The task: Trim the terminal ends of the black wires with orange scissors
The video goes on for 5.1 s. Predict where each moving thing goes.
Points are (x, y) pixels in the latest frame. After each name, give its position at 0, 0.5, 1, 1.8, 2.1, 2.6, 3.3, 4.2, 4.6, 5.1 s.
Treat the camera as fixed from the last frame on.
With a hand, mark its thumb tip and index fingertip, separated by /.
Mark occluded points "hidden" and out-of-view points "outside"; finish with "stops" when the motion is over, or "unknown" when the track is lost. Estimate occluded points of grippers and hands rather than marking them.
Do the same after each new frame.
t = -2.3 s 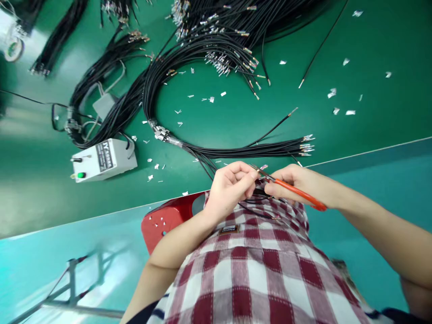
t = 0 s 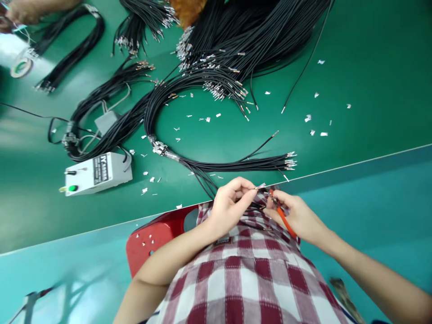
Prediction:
orange-handled scissors: (279, 211) (292, 184) (281, 188) (262, 185) (263, 186) (280, 212) (267, 185) (326, 178) (321, 174) (331, 177)
black wire with terminal end: (256, 189) (257, 188) (253, 188) (238, 180) (238, 181) (241, 181) (247, 184) hidden hidden hidden
black wire with terminal end: hidden hidden hidden hidden hidden hidden hidden hidden (259, 168) (269, 185)
left hand: (258, 191)/(255, 194) (263, 189)/(254, 194) (252, 191)/(260, 178) (240, 180)/(245, 174) (241, 181)/(246, 175) (244, 180)/(244, 173) (253, 184)/(245, 188) (249, 175)/(250, 175) (257, 174)/(259, 169) (256, 189)/(258, 191)
right hand: (264, 213)/(271, 211) (263, 185)/(276, 187) (257, 185)/(270, 189) (253, 184)/(264, 183) (256, 184)/(268, 186) (265, 214)/(281, 212) (266, 180)/(273, 180) (307, 171)/(308, 178) (303, 168)/(304, 175) (299, 176)/(305, 176)

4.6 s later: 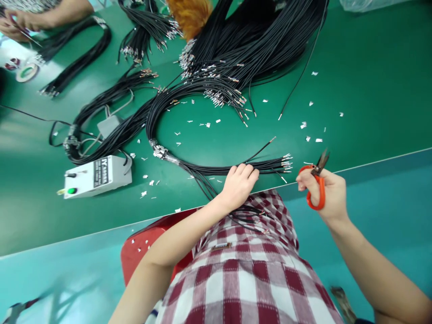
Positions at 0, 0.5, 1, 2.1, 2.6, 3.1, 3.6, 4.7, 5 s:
orange-handled scissors: (315, 178) (324, 182) (277, 193) (265, 195) (268, 196) (274, 189) (279, 186) (273, 204) (273, 203)
black wire with terminal end: (257, 173) (266, 189) (251, 203) (247, 198) (247, 196) (245, 196) (244, 192) (248, 191) (249, 191)
left hand: (255, 178)/(257, 174) (254, 193)/(255, 194) (253, 204)/(248, 208) (250, 197)/(244, 201) (248, 199)/(243, 201) (246, 195)/(244, 202) (245, 191)/(244, 198) (254, 192)/(247, 197) (254, 193)/(247, 197)
right hand: (298, 173)/(299, 180) (294, 180)/(300, 181) (256, 198)/(259, 199) (250, 195)/(253, 194) (252, 193)/(254, 196) (250, 190)/(263, 193) (258, 190)/(265, 189) (252, 210)/(274, 213) (252, 209)/(274, 213)

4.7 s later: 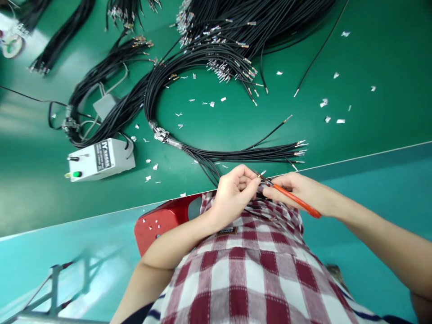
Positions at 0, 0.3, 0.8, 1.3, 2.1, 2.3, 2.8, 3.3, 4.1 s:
orange-handled scissors: (285, 192) (285, 190) (284, 199) (311, 186) (296, 188) (293, 206) (308, 175) (295, 177) (297, 172)
black wire with terminal end: (258, 177) (258, 178) (256, 178) (268, 193) (263, 180) (263, 177) (266, 181) (258, 173) (262, 176)
left hand: (265, 179)/(257, 183) (264, 180)/(256, 184) (259, 178)/(254, 184) (271, 195)/(270, 199) (257, 188)/(264, 187) (261, 178)/(260, 182) (269, 182)/(260, 188) (266, 175)/(259, 171) (263, 180)/(262, 160)
right hand: (262, 197)/(286, 201) (261, 197)/(285, 201) (260, 197)/(283, 204) (282, 192)/(292, 191) (280, 202)/(286, 195) (270, 207)/(280, 206) (275, 181)/(291, 179) (268, 182)/(281, 179) (266, 178)/(280, 173)

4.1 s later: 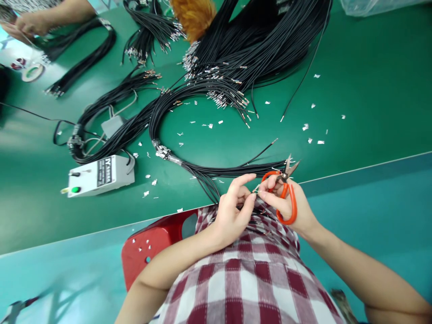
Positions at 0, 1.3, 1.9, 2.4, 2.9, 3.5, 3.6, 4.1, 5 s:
orange-handled scissors: (283, 186) (280, 190) (281, 188) (273, 195) (275, 194) (265, 195) (263, 196) (263, 198) (310, 208)
black wire with terminal end: (254, 191) (254, 193) (255, 193) (253, 191) (251, 194) (244, 189) (243, 191) (243, 192) hidden
left hand: (255, 194)/(254, 176) (253, 182)/(254, 186) (258, 183)/(253, 188) (257, 183)/(254, 183) (254, 186)/(251, 189) (249, 182)/(246, 188) (249, 183)/(246, 187) (249, 186)/(246, 190) (251, 186)/(250, 182)
right hand: (258, 192)/(270, 188) (254, 192)/(268, 191) (256, 191)/(269, 192) (255, 194)/(262, 194) (257, 193)/(262, 194) (256, 198)/(267, 196) (255, 197)/(266, 194) (254, 199)/(267, 199) (295, 207)/(302, 208)

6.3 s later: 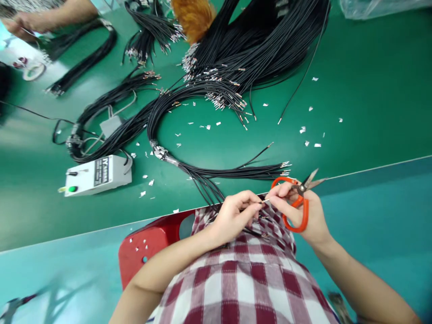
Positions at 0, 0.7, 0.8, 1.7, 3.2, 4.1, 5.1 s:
orange-handled scissors: (296, 195) (279, 195) (278, 192) (271, 191) (270, 210) (269, 202) (273, 195)
black wire with terminal end: (262, 202) (254, 200) (252, 198) (239, 189) (245, 194) (252, 203) (257, 215)
left hand: (262, 205)/(260, 209) (254, 201)/(250, 208) (254, 199)/(252, 207) (241, 189)/(242, 199) (246, 193)/(246, 202) (257, 200)/(251, 211) (259, 218)/(256, 224)
right hand: (270, 195)/(280, 195) (260, 194)/(270, 195) (258, 193)/(268, 194) (251, 193)/(258, 196) (248, 213)/(269, 215) (266, 200)/(269, 204) (261, 215)/(267, 206)

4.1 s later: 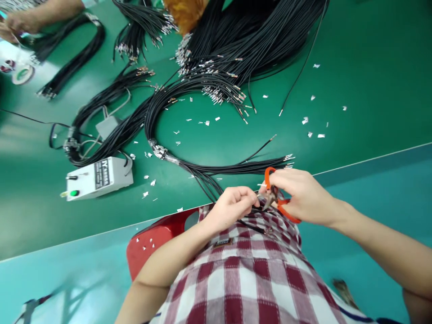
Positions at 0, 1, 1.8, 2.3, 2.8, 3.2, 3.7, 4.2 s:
orange-handled scissors: (275, 196) (279, 188) (292, 210) (279, 202) (277, 205) (289, 207) (274, 199) (277, 200)
black wire with terminal end: (258, 198) (263, 209) (246, 182) (253, 185) (255, 186) (255, 185) (258, 200) (264, 214)
left hand: (263, 194)/(257, 206) (266, 212)/(262, 219) (248, 181)/(250, 192) (257, 183)/(256, 194) (260, 185)/(257, 195) (258, 185)/(257, 195) (267, 200)/(259, 215) (258, 217)/(268, 216)
right hand: (272, 194)/(275, 198) (268, 209)/(272, 200) (268, 209)/(287, 209) (256, 206)/(280, 205) (254, 199)/(277, 205) (267, 203)/(282, 207) (271, 198)/(277, 202) (269, 214)/(271, 203)

